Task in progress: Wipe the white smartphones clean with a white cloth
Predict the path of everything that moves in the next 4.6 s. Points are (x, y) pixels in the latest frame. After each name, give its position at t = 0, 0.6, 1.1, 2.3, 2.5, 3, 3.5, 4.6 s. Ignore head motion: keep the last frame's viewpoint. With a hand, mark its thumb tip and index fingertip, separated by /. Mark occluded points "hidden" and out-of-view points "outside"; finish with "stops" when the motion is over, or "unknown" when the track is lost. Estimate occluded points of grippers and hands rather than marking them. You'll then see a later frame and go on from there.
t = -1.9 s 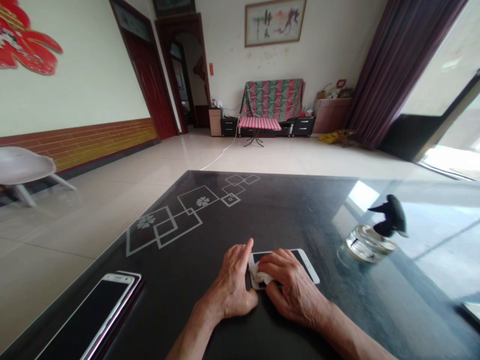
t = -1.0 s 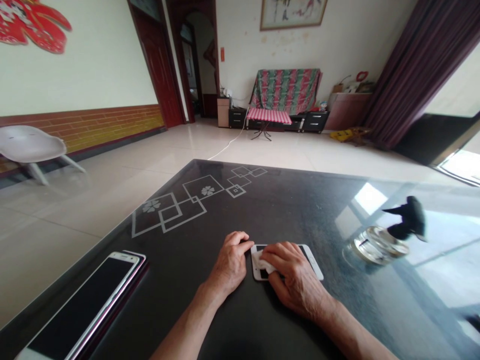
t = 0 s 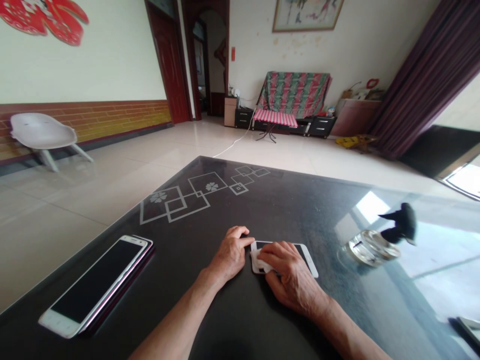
white cloth: (260, 261) (260, 272) (293, 268) (270, 253) (268, 260) (288, 246) (301, 243) (310, 257)
left hand: (240, 243)/(258, 242) (238, 245)/(259, 244) (239, 245)/(260, 242) (238, 246)/(260, 243) (238, 246)/(260, 242) (239, 245)/(259, 242) (263, 275)/(261, 244) (257, 267)/(260, 234)
right hand: (271, 269)/(257, 264) (276, 282)/(257, 274) (301, 274)/(288, 273) (282, 263)/(265, 252) (280, 269)/(263, 257) (298, 254)/(285, 243) (310, 250)/(297, 241) (319, 261)/(306, 258)

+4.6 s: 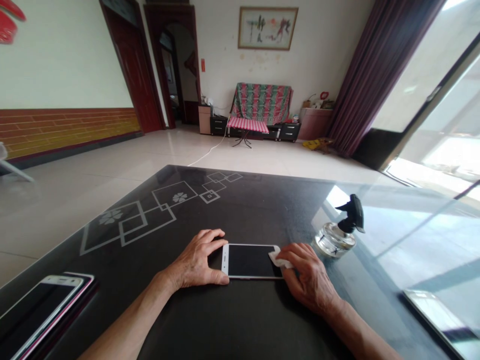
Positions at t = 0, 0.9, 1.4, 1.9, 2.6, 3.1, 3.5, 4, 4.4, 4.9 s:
white cloth: (279, 260) (285, 264) (287, 279) (289, 278) (276, 280) (269, 279) (280, 282) (263, 280) stops
right hand: (288, 263)/(276, 262) (297, 271)/(281, 265) (300, 289)/(283, 283) (300, 286)/(286, 282) (291, 292)/(273, 286) (287, 293)/(262, 281) (295, 290)/(275, 285) (283, 296)/(255, 282) (283, 292)/(258, 279) (281, 294)/(254, 281)

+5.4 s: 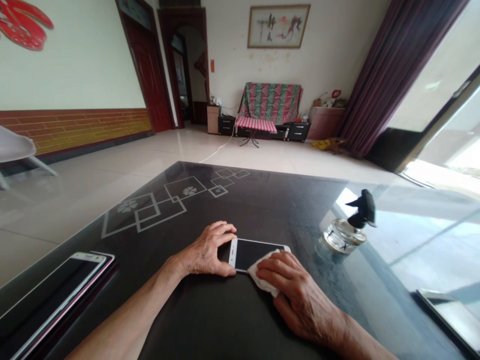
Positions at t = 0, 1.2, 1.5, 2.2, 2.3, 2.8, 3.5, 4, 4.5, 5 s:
white cloth: (262, 275) (229, 281) (227, 283) (246, 278) (232, 278) (244, 262) (225, 263) (227, 268) (220, 256) (226, 287)
left hand: (230, 275)/(238, 241) (211, 276)/(224, 244) (209, 278)/(221, 239) (207, 279)/(221, 241) stops
right hand: (279, 293)/(253, 278) (243, 301)/(225, 288) (239, 300)/(220, 286) (255, 288)/(242, 286) (245, 292)/(228, 284) (251, 275)/(237, 263) (232, 278)/(219, 262) (235, 285)/(219, 273) (225, 269)/(217, 257) (233, 309)/(219, 296)

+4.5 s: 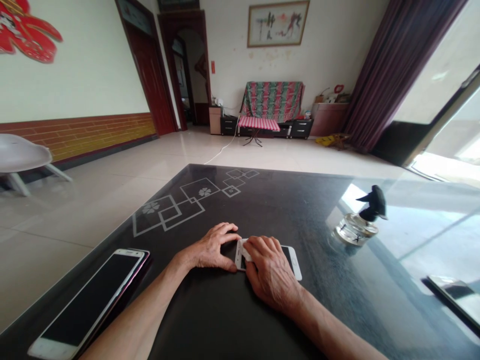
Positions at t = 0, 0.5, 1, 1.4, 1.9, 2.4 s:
white cloth: (245, 250) (254, 276) (246, 255) (249, 274) (248, 258) (244, 251)
right hand: (250, 261)/(242, 251) (263, 294)/(249, 284) (252, 262)/(243, 257) (258, 288)/(245, 280) (255, 270)/(244, 263) (251, 260)/(240, 253)

